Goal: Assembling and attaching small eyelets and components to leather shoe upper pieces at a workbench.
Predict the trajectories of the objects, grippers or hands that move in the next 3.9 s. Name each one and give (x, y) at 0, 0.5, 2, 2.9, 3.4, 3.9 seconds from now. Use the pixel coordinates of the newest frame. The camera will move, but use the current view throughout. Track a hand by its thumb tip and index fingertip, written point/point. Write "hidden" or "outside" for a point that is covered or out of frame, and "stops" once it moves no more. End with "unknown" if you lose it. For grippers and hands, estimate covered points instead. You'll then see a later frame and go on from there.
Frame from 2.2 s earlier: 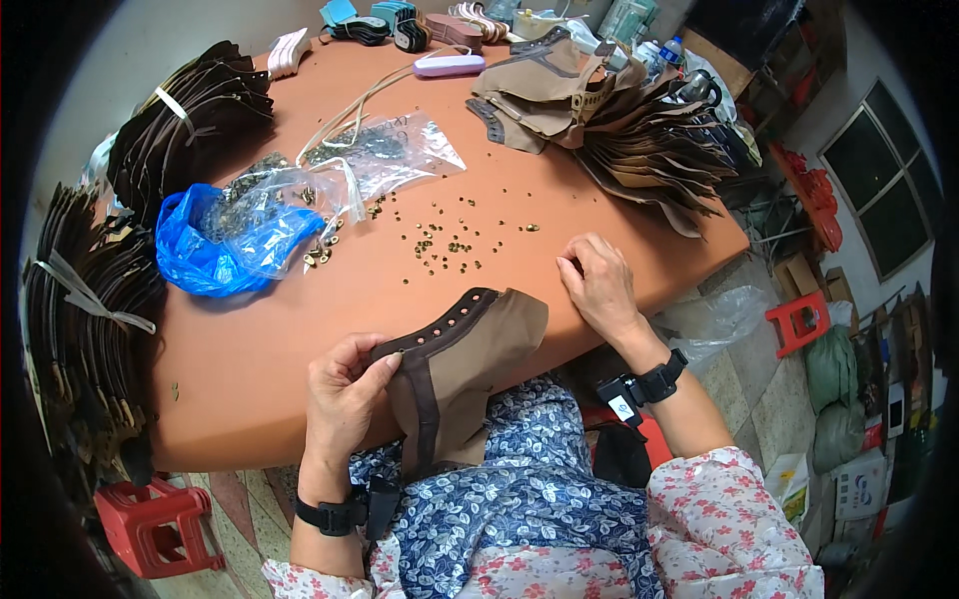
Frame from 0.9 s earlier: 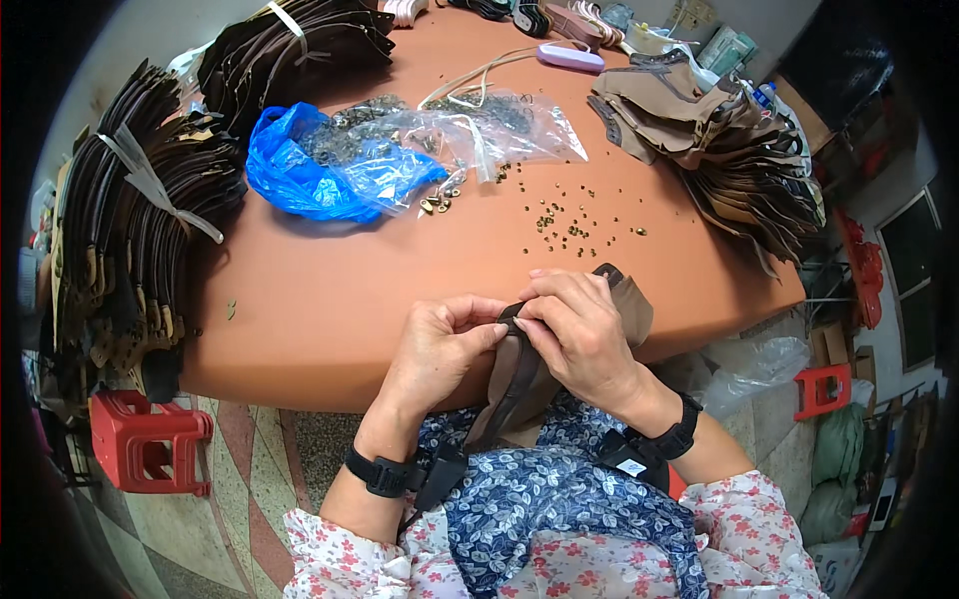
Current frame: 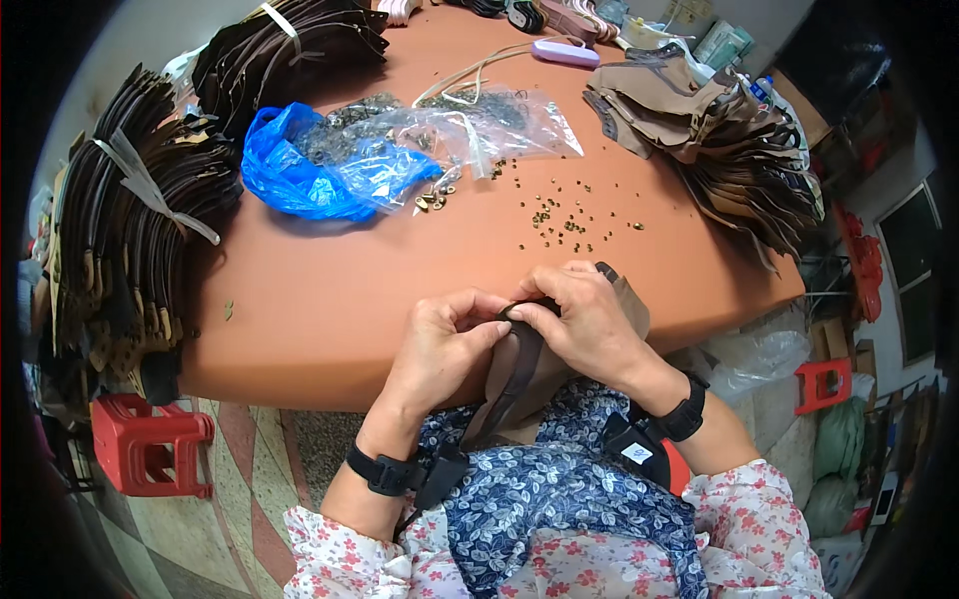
tan leather shoe upper: (532, 371) (549, 384) (566, 360) (510, 371) (486, 349) (463, 347)
cluster of small brass rivets: (563, 220) (563, 220) (563, 220) (563, 220) (563, 220) (568, 195)
left hand: (507, 325)/(515, 310) (524, 385)/(528, 350) (497, 390)/(566, 387) (387, 333)/(389, 290) (368, 297)/(373, 263) (359, 305)/(361, 278)
right hand: (519, 312)/(528, 300) (585, 343)/(594, 328) (628, 318)/(586, 302) (587, 443)/(557, 412) (575, 287)/(549, 264) (571, 246)/(550, 201)

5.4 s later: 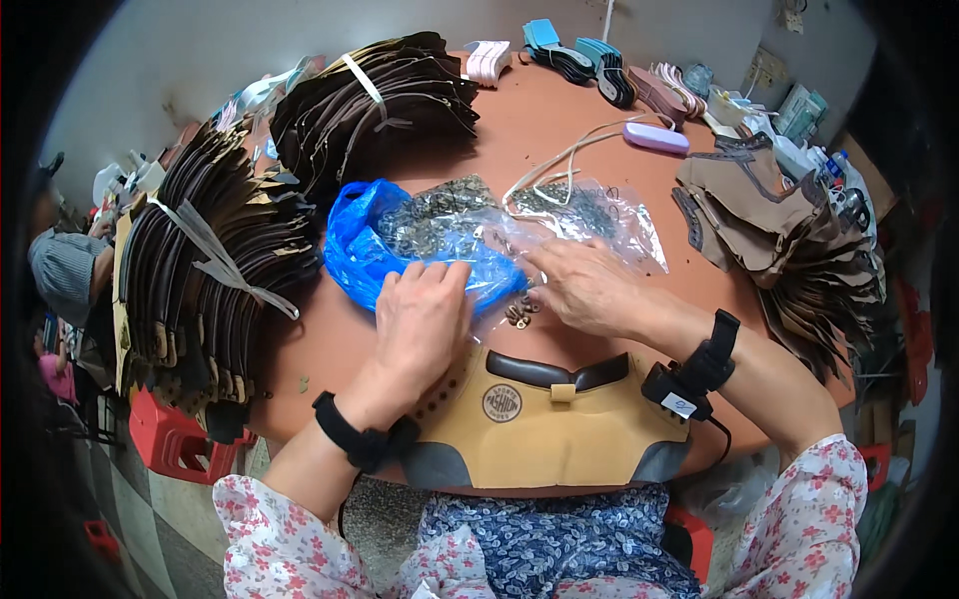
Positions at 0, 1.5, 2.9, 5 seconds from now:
blue plastic bag: (390, 252) (372, 247) (382, 239) (413, 272)
clear bag of brass lace hooks: (457, 232) (461, 238) (461, 234) (477, 240)
left hand: (471, 301)/(461, 267) (429, 296)/(422, 274) (425, 284)/(408, 234) (549, 477)/(581, 418)
right hand: (537, 293)/(519, 248) (428, 245)/(429, 199) (431, 257)/(426, 240) (695, 367)/(704, 362)

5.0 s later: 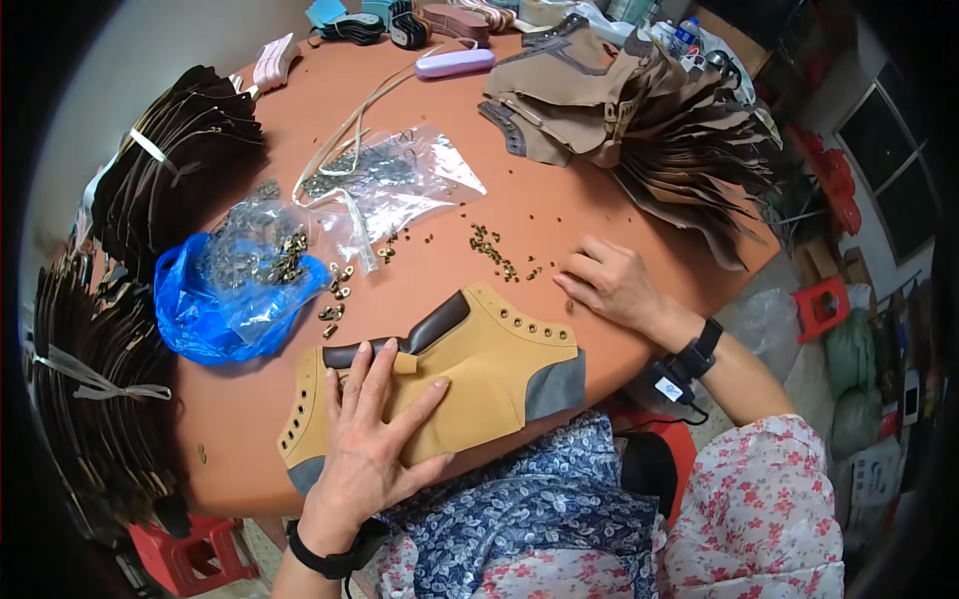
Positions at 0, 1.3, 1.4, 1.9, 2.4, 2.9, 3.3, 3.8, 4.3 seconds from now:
tan leather shoe upper: (439, 389) (439, 389) (439, 389) (442, 383) (449, 389) (456, 388) (458, 395) (453, 396) (449, 393)
single brass lace hook: hidden (586, 323) (582, 324) (526, 319) (489, 298) (487, 300) (485, 299) (482, 294) hidden
left hand: (441, 458)/(440, 388) (498, 462)/(462, 374) (512, 456)/(477, 367) (517, 434)/(495, 344) (502, 403)/(474, 312) (498, 391)/(476, 307) (484, 347)/(472, 311) (471, 306)/(463, 295) (470, 302)/(466, 293)
right hand: (563, 282)/(571, 273) (596, 329)/(591, 316) (595, 328)/(591, 318) (529, 308)/(529, 315) (494, 287)/(503, 303) (501, 293)/(502, 284) (502, 293)/(504, 287) (514, 313)/(501, 297) (512, 310)/(506, 299)

